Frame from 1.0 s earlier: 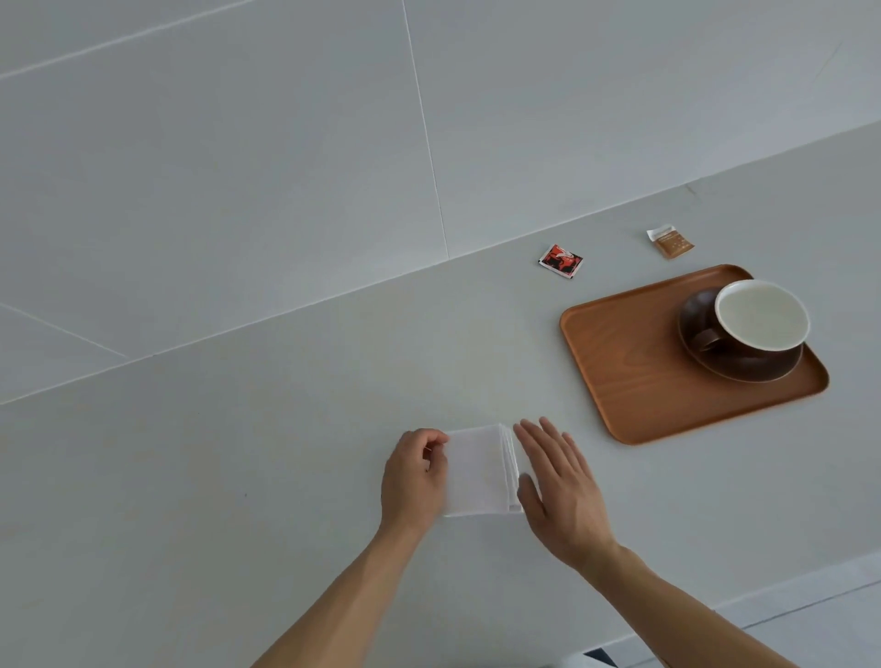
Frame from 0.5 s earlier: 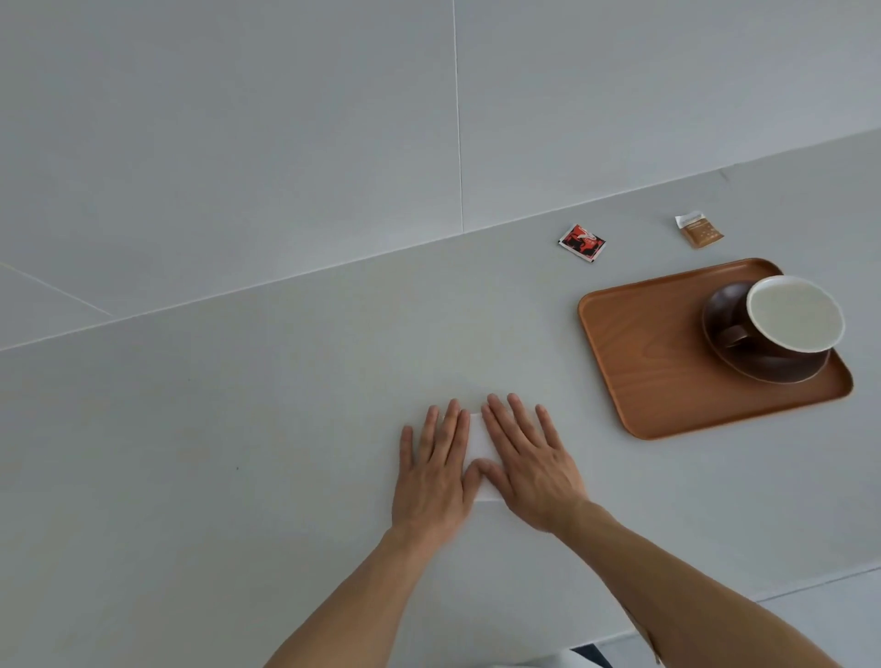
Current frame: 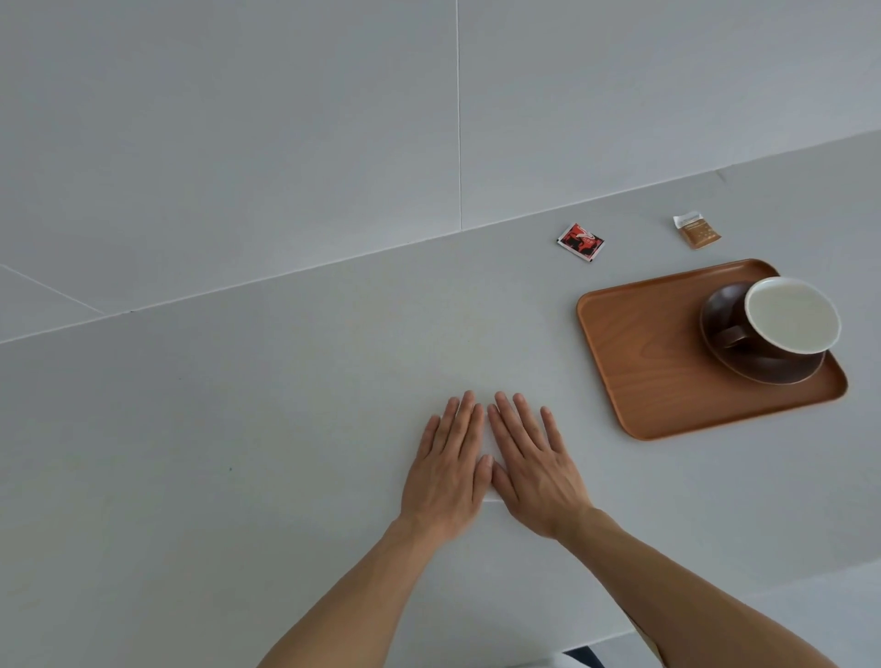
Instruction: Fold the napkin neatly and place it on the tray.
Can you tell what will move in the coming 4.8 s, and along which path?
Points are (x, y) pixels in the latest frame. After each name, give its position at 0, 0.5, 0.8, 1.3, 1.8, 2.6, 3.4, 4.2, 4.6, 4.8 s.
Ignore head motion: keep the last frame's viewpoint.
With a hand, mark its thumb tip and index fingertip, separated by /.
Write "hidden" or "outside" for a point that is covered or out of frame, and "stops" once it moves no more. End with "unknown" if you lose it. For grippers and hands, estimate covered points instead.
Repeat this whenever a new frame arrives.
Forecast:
white folded napkin: (487, 455) (491, 453) (490, 454) (481, 456) (480, 456) (515, 488) (657, 474) (662, 400) (653, 387) (653, 387)
left hand: (484, 451)/(470, 407) (492, 451)/(472, 408) (493, 453)/(472, 408) (475, 480)/(451, 431) (460, 474)/(427, 463) (487, 513)/(470, 485) (628, 479)/(620, 442) (642, 407)/(621, 386) (650, 405)/(616, 359) (651, 408)/(617, 363)
right hand: (494, 458)/(498, 410) (500, 457)/(501, 411) (499, 460)/(500, 413) (497, 463)/(500, 413) (491, 441)/(482, 399) (545, 494)/(542, 472) (714, 502)/(711, 479) (718, 404)/(706, 387) (691, 402)/(692, 371) (693, 400)/(696, 364)

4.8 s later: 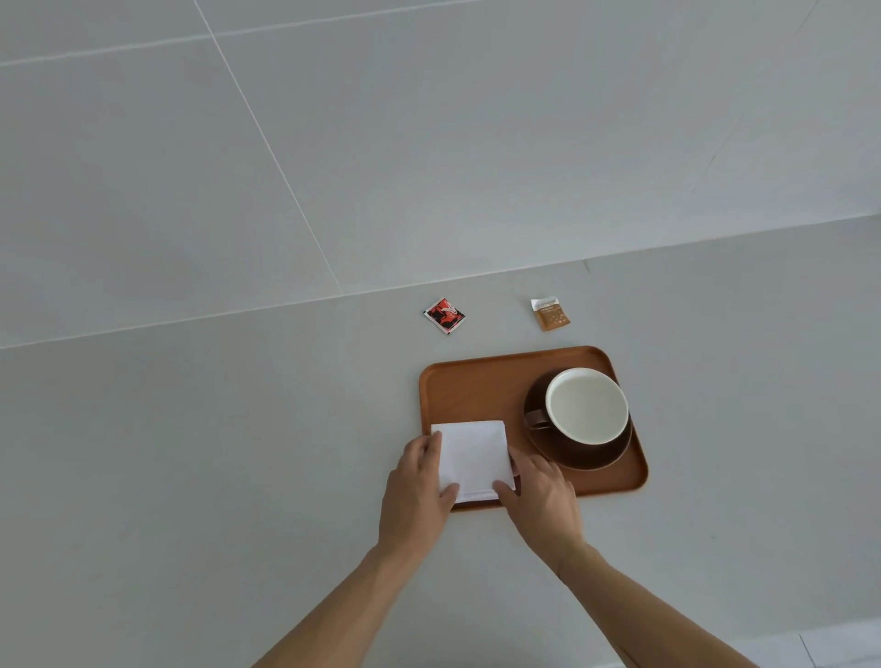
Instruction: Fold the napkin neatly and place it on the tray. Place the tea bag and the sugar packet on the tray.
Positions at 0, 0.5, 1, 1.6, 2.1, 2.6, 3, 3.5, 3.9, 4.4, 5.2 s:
red and black tea bag: (445, 315) (445, 315) (445, 315) (445, 315) (445, 315) (448, 316) (444, 317) (442, 328) (445, 365) (443, 388) (448, 389)
brown sugar packet: (549, 314) (549, 314) (549, 314) (549, 314) (549, 314) (550, 313) (548, 314) (542, 316) (492, 352) (480, 383) (477, 383)
left hand: (455, 481)/(434, 434) (457, 486)/(434, 448) (451, 486)/(433, 449) (446, 398)/(436, 385) (450, 338)/(431, 328) (448, 313)/(433, 299) (444, 319)/(433, 303) (436, 325)/(437, 316) (441, 350)/(442, 347) (439, 368)/(440, 363) (449, 400)/(445, 374)
right hand: (497, 477)/(512, 442) (501, 480)/(513, 443) (504, 483)/(513, 456) (552, 373)/(553, 357) (572, 307)/(562, 293) (553, 314)/(541, 289) (552, 314)/(543, 292) (543, 306)/(542, 299) (491, 339)/(487, 333) (479, 365)/(476, 360) (477, 377)/(470, 362)

